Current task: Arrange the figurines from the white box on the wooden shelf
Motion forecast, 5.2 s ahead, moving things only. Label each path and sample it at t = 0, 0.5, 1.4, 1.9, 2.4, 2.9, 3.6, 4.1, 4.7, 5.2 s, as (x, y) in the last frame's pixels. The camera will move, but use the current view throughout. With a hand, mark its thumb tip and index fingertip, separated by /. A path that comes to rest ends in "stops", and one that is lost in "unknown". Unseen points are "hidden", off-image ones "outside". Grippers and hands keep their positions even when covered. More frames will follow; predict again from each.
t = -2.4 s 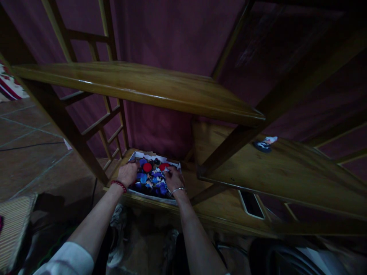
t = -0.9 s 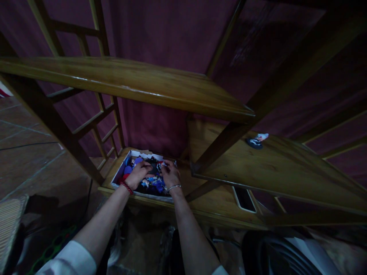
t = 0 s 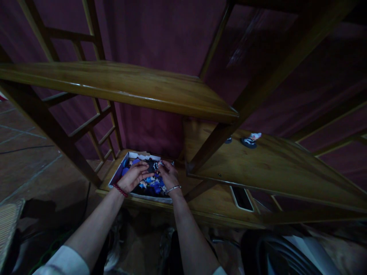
small white-headed cat figurine: (159, 165) (158, 165) (157, 165) (157, 166) (157, 165) (158, 165) (158, 167) (157, 177) (162, 225) (159, 271)
round black figurine base: (151, 165) (151, 165) (152, 165) (151, 165) (152, 165) (151, 166) (151, 168) (149, 180) (143, 248) outside
left hand: (149, 167)/(147, 165) (149, 168)/(147, 166) (150, 167)/(148, 166) (150, 167)/(147, 166) (150, 167)/(150, 162) (150, 168)/(152, 161) (151, 170)/(152, 162) (147, 187)/(149, 174) outside/(145, 231) outside
right hand: (159, 164)/(159, 162) (158, 164)/(158, 162) (157, 165)/(158, 162) (156, 166)/(157, 162) (156, 165)/(157, 162) (157, 166)/(158, 162) (156, 167)/(157, 163) (155, 180)/(156, 176) (156, 237)/(158, 223) outside/(152, 263)

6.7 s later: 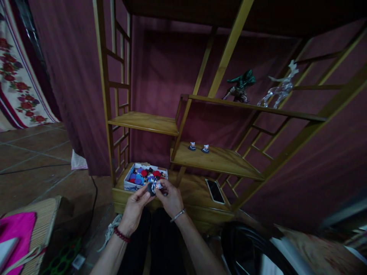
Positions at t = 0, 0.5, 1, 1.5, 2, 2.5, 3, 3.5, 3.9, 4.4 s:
small white-headed cat figurine: (157, 186) (156, 186) (159, 187) (158, 187) (157, 188) (159, 191) (162, 190) (161, 191) (160, 194) (160, 198)
round black figurine base: (151, 189) (150, 190) (152, 190) (152, 191) (151, 192) (154, 195) (157, 194) (156, 196) (156, 199) (157, 203)
left hand: (150, 193)/(150, 183) (150, 195)/(149, 185) (152, 196)/(151, 185) (152, 196)/(151, 185) (151, 197)/(150, 187) (152, 198)/(153, 190) (156, 193)/(159, 191) (156, 193)/(158, 193) stops
right hand: (156, 189)/(155, 184) (156, 190)/(154, 185) (158, 192)/(157, 186) (157, 192)/(156, 188) (157, 193)/(155, 188) (158, 195)/(156, 191) (162, 193)/(160, 187) (161, 195)/(158, 188) (159, 197)/(156, 191) (161, 201)/(156, 197)

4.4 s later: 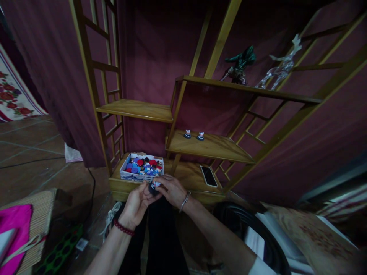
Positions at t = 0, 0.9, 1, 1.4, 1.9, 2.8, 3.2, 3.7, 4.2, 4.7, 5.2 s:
small white-headed cat figurine: (155, 184) (159, 173) (159, 173) (164, 168) (177, 162) (196, 150) (198, 148) (197, 147) (202, 148) (207, 148) (215, 148)
round black figurine base: (153, 189) (156, 180) (158, 179) (162, 174) (175, 168) (194, 154) (196, 151) (196, 152) (201, 152) (206, 152) (213, 152)
left hand: (147, 182)/(154, 182) (155, 182)/(156, 177) (157, 182)/(158, 175) (163, 176)/(166, 172) (176, 169)/(177, 165) (197, 155)/(198, 152) (199, 151)/(199, 150) (197, 151)/(199, 150) (201, 152)/(201, 151) (207, 153)/(207, 150) (208, 152)/(212, 149)
right hand: (156, 188)/(151, 184) (159, 178)/(156, 170) (159, 177)/(156, 169) (164, 172)/(161, 165) (177, 165)/(174, 158) (197, 155)/(195, 151) (198, 152)/(196, 148) (199, 152)/(194, 149) (198, 156)/(197, 149) (204, 156)/(204, 149) (212, 155)/(211, 149)

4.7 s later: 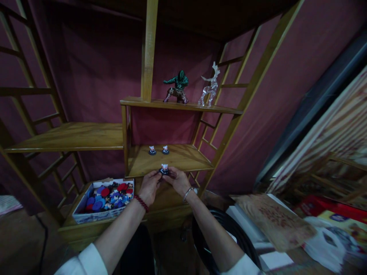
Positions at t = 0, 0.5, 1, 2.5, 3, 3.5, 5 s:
small white-headed cat figurine: (165, 168) (174, 164) (182, 160) (180, 149) stops
round black figurine base: (164, 172) (172, 169) (182, 164) (180, 152) stops
left hand: (164, 174)/(164, 171) (168, 171)/(171, 166) (174, 169)/(180, 163) (182, 161)/(178, 155) stops
right hand: (163, 177)/(162, 169) (172, 173)/(171, 165) (181, 168)/(180, 161) (179, 155)/(178, 150) unknown

